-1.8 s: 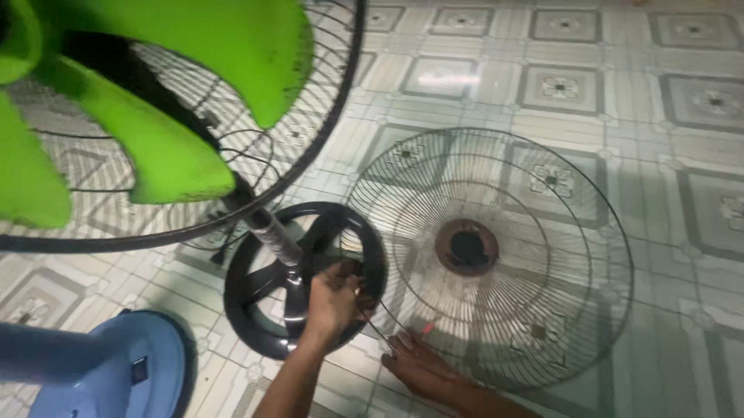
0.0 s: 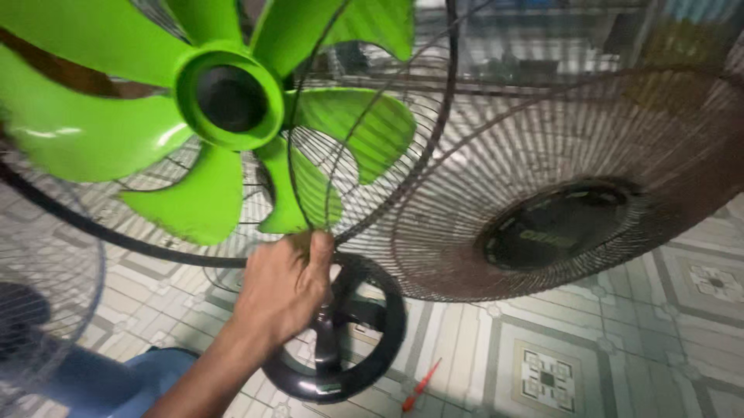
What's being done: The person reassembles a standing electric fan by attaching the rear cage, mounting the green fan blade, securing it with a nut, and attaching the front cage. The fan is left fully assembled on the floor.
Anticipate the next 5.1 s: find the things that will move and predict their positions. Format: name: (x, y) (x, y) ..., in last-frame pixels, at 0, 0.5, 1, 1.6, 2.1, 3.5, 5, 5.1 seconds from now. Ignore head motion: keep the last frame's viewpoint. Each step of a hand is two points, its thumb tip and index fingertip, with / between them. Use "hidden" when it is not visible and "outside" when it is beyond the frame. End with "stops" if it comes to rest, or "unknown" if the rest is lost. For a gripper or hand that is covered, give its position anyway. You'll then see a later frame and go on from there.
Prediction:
round wire front fan cage with black SENKO badge: (558, 221) (459, 223) (355, 260) (319, 273) (331, 232) (329, 189) (334, 182) (334, 184)
left hand: (328, 235)/(313, 263) (275, 196)/(167, 151) (335, 131)/outside (321, 137)/outside (129, 203)/(40, 156) (106, 158)/(24, 128) (104, 149)/(34, 130) (103, 150)/(30, 131)

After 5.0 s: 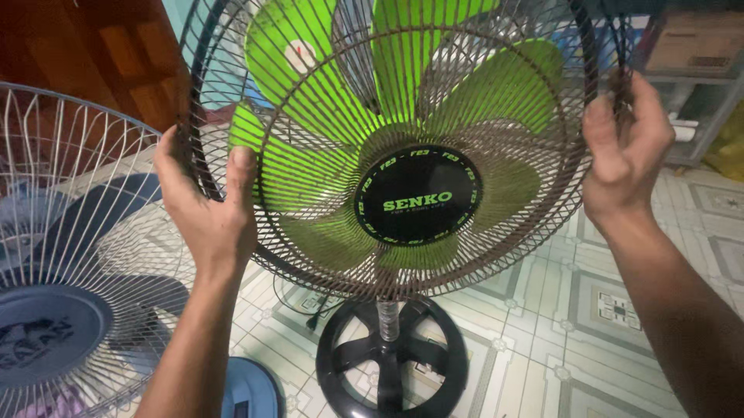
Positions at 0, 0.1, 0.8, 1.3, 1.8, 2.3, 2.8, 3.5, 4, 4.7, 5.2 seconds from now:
left hand: (243, 150)/(183, 129) (243, 150)/(182, 130) (236, 157)/(182, 131) (192, 141)/(217, 143) (190, 122)/(218, 148) (197, 121)/(215, 133) (192, 24)/(221, 68) (162, 15)/(192, 94) outside outside outside
right hand: (594, 104)/(603, 76) (595, 108)/(605, 75) (589, 112)/(592, 84) (621, 103)/(611, 78) (643, 95)/(614, 96) (647, 94)/(616, 98) (634, 109)/(612, 107) (610, 116)/(602, 116) (625, 110)/(604, 108) (697, 12)/(640, 29) outside

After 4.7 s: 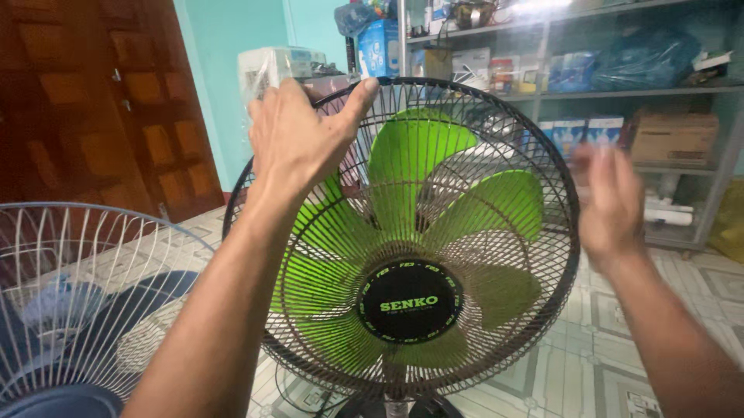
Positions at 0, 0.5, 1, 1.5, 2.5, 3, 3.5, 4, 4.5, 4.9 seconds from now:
round wire front fan cage with black SENKO badge: (409, 300) (407, 303) (407, 305) (413, 299) (420, 290) (409, 290) (402, 296) (399, 291) (391, 293) hidden
left hand: (373, 88)/(310, 109) (377, 95)/(318, 111) (379, 96)/(317, 110) (376, 95)/(318, 112) (216, 249)/(238, 265) (252, 340)/(265, 321) (259, 367)/(298, 324) (249, 364)/(273, 333) (227, 343)/(261, 317) (235, 388)/(213, 381)
right hand: (603, 153)/(570, 160) (516, 81)/(499, 107) (517, 83)/(543, 129) (443, 60)/(479, 99) (594, 194)/(560, 197) (588, 278)/(548, 255) (542, 318)/(517, 292) (545, 313)/(522, 288) (552, 299)/(531, 274) (626, 366)/(588, 347)

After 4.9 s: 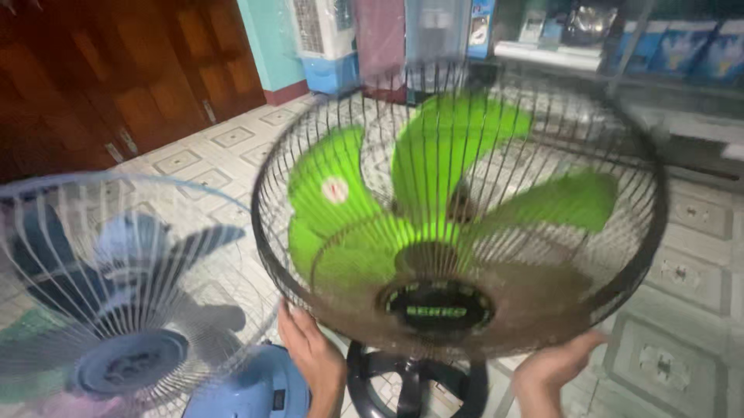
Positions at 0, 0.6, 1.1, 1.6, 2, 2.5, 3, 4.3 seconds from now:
left hand: (299, 310)/(283, 299) outside outside unknown
right hand: (606, 336)/(583, 312) outside outside unknown

